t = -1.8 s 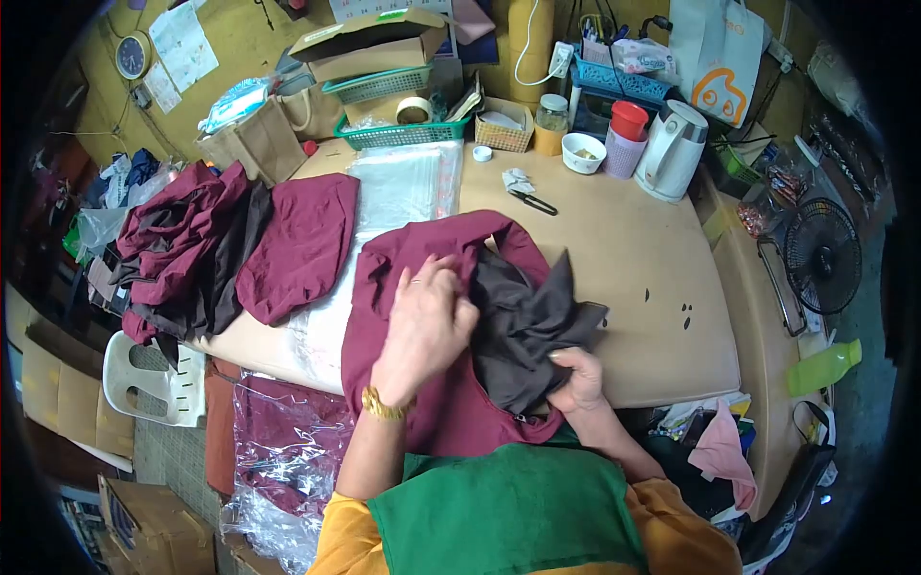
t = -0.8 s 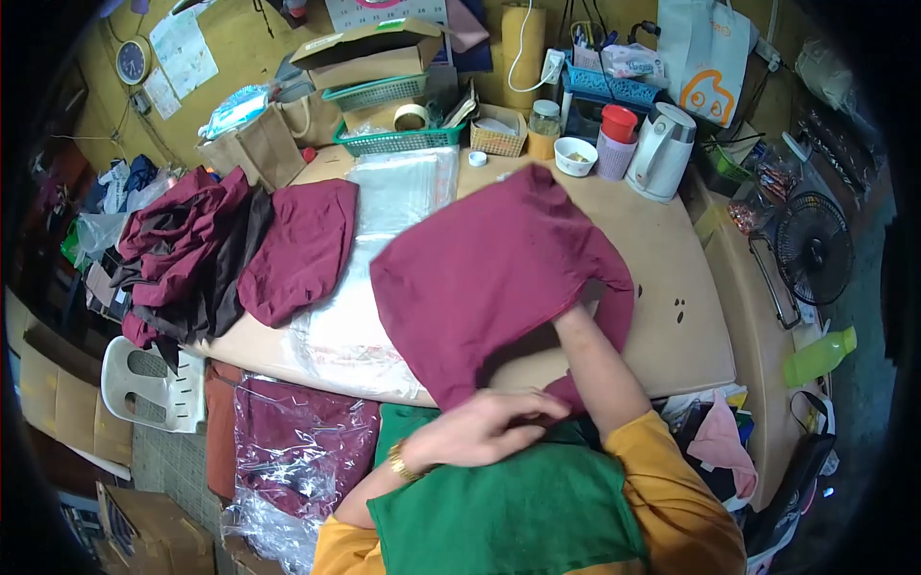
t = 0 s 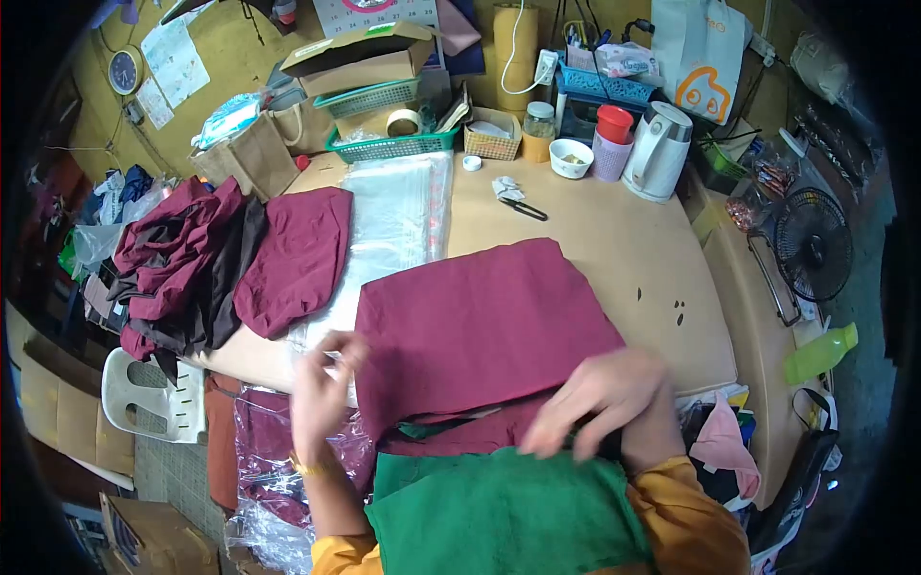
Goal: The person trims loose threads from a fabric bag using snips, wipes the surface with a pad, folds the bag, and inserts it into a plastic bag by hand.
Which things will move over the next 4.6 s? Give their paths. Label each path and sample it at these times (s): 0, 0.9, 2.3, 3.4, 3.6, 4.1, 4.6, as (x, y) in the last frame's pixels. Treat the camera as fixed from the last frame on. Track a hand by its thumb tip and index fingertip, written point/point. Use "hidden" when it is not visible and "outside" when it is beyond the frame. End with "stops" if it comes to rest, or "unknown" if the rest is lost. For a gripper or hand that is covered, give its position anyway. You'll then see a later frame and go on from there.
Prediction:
maroon fabric bag with dark lining: (482, 331) (467, 284) (462, 291) (453, 293) (444, 294) (431, 294) (432, 299)
black thread snips: (524, 208) (524, 208) (524, 208) (524, 208) (517, 207) (512, 281) (481, 343)
left hand: (362, 349)/(362, 343) (465, 420)/(475, 409) (441, 348)/(443, 360) (457, 324)/(462, 333) (443, 318)/(449, 323) stops
right hand: (575, 448)/(550, 435) (521, 354)/(519, 353) (523, 325)/(528, 330) (547, 210)/(540, 204) (529, 221)/(531, 206) (552, 293)/(529, 285) (497, 361)/(514, 351)

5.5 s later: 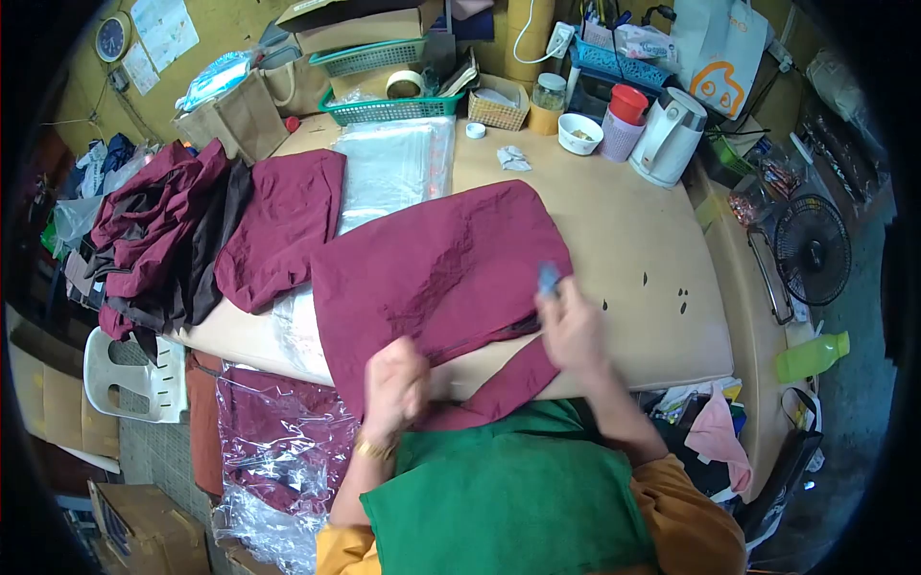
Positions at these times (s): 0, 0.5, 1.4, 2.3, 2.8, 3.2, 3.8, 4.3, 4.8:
maroon fabric bag with dark lining: (439, 280) (447, 289) (480, 274) (483, 251) (478, 261) (459, 246) (465, 240) (456, 238) (447, 234)
black thread snips: (548, 280) (567, 233) hidden hidden hidden (582, 224) stops
left hand: (422, 340)/(417, 355) (372, 395)/(380, 392) (419, 370)/(435, 368) (450, 363)/(444, 343) (419, 367)/(419, 361) (329, 334)/(311, 326) (520, 304)/(507, 321) (529, 281)/(511, 299) (530, 293)/(502, 294)
right hand: (529, 302)/(544, 301) (579, 222)/(573, 216) (444, 416)/(451, 394) (470, 364)/(467, 359) (556, 302)/(553, 299) (596, 269)/(596, 274) (554, 267)/(551, 302) (541, 275)/(542, 307) (540, 275)/(542, 288)

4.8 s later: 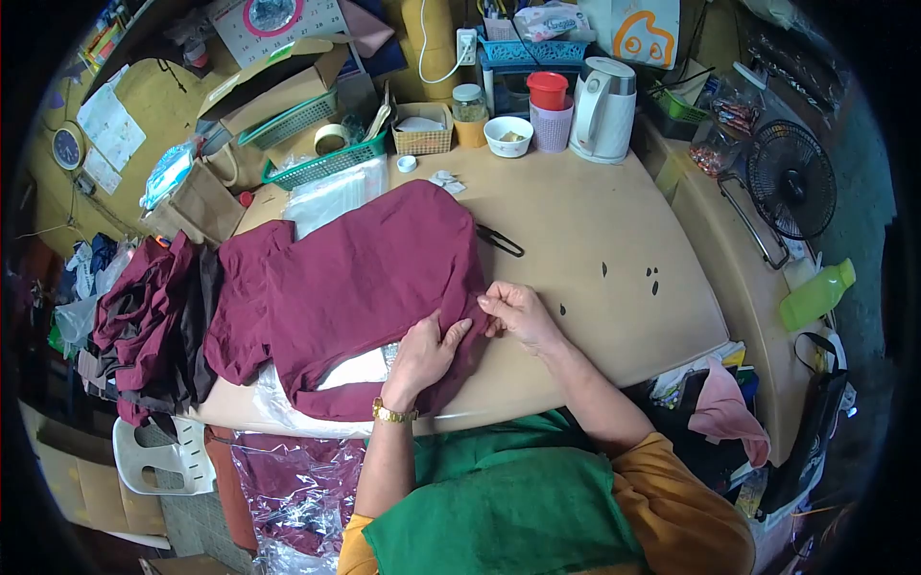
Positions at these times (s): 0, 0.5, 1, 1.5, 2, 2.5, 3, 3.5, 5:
left hand: (467, 321)/(448, 326) (442, 283)/(440, 302) (425, 278)/(428, 309) (440, 286)/(430, 315) (470, 333)/(444, 325) (441, 293)/(432, 313) (456, 306)/(424, 326) (455, 331)/(426, 347) (443, 310)/(431, 315)
right hand: (478, 300)/(484, 312) (474, 295)/(479, 305) (453, 314)/(456, 333) (470, 295)/(472, 314) (472, 292)/(473, 299) (464, 295)/(479, 300) (461, 312)/(453, 313) (474, 290)/(464, 283) (460, 296)/(460, 305)

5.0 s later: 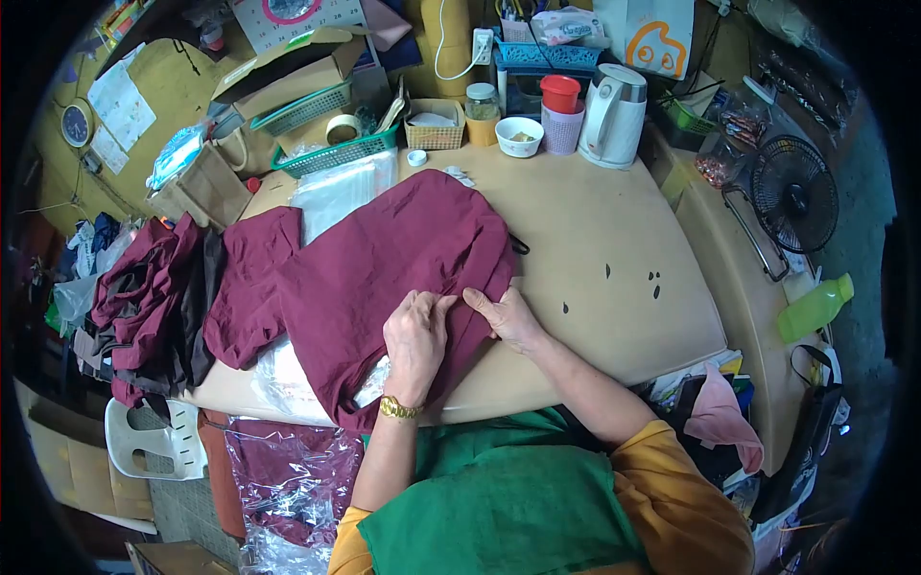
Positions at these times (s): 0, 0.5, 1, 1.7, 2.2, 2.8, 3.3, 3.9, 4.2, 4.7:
maroon fabric bag with dark lining: (396, 276) (390, 274) (389, 274) (400, 280) (402, 284) (398, 283) (396, 286) (411, 272) (418, 266) (411, 240)
left hand: (450, 301)/(438, 305) (455, 284)/(437, 287) (449, 281)/(439, 297) (422, 331)/(409, 340) (432, 331)/(409, 350) (429, 325)/(410, 346) (419, 328)/(421, 357) (390, 352)/(388, 359) (416, 376)/(411, 361) (369, 332)/(383, 315)
right hand: (467, 288)/(466, 297) (457, 302)/(456, 303) (486, 271)/(472, 276) (479, 279)/(479, 257) (462, 330)/(450, 325) (449, 356)/(438, 345) (459, 363)/(458, 350) (492, 297)/(486, 284) (504, 304)/(506, 290) (533, 279)/(511, 273)

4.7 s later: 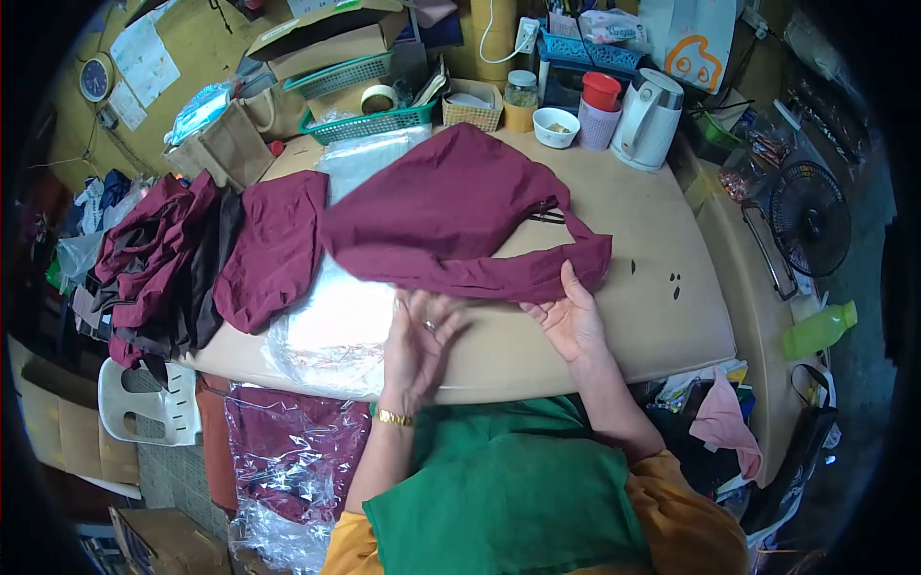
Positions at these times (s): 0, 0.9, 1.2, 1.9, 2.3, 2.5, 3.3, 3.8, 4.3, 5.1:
maroon fabric bag with dark lining: (453, 213) (453, 221) (453, 221) (454, 220) (452, 220) (454, 222) (447, 222) (482, 253) (504, 245) (482, 261)
left hand: (401, 301)/(416, 286) (470, 325)/(474, 313) (427, 320)/(453, 305) (433, 323)/(460, 303) (439, 321)/(464, 301) (445, 326)/(468, 306) (429, 321)/(452, 301) (351, 318)/(372, 299) (424, 334)/(449, 318) (325, 353)/(371, 333)
right hand: (571, 264)/(549, 256) (451, 322)/(456, 304) (443, 313)/(450, 302) (442, 309)/(457, 292) (443, 298)/(449, 292) (450, 286)/(460, 281) (474, 339)/(478, 301) (580, 358)/(590, 325) (426, 329)/(433, 310) (534, 312)/(554, 269)

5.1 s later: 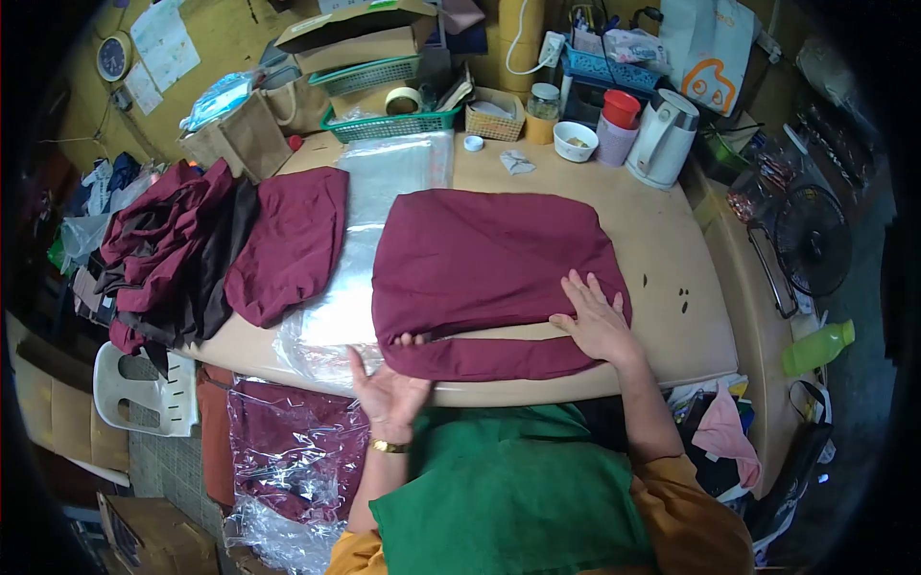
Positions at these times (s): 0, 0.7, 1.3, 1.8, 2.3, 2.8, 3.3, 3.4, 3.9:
maroon fabric bag with dark lining: (497, 269) (496, 276) (491, 282) (472, 250) (487, 292) stops
black thread snips: hidden hidden hidden hidden (557, 196) (561, 182) (564, 169) stops
small white wiping pad: (517, 161) (517, 161) (517, 161) (517, 161) (517, 161) (514, 161) (463, 131) (460, 136) (456, 172)
left hand: (345, 349)/(393, 332) (395, 209)/(396, 222) (467, 337)/(453, 278) (406, 255)/(410, 251) (471, 373)/(459, 305) (521, 323)/(508, 277) (514, 290)/(500, 248) (515, 293)/(502, 250) (502, 291)/(502, 254)
right hand: (552, 319)/(571, 279) (593, 191)/(595, 201) (584, 222)/(590, 219) (561, 302)/(556, 267) (563, 204)/(562, 184) (521, 168)/(513, 159) (467, 132)/(468, 133) (463, 143)/(464, 145) (450, 165)/(448, 161)

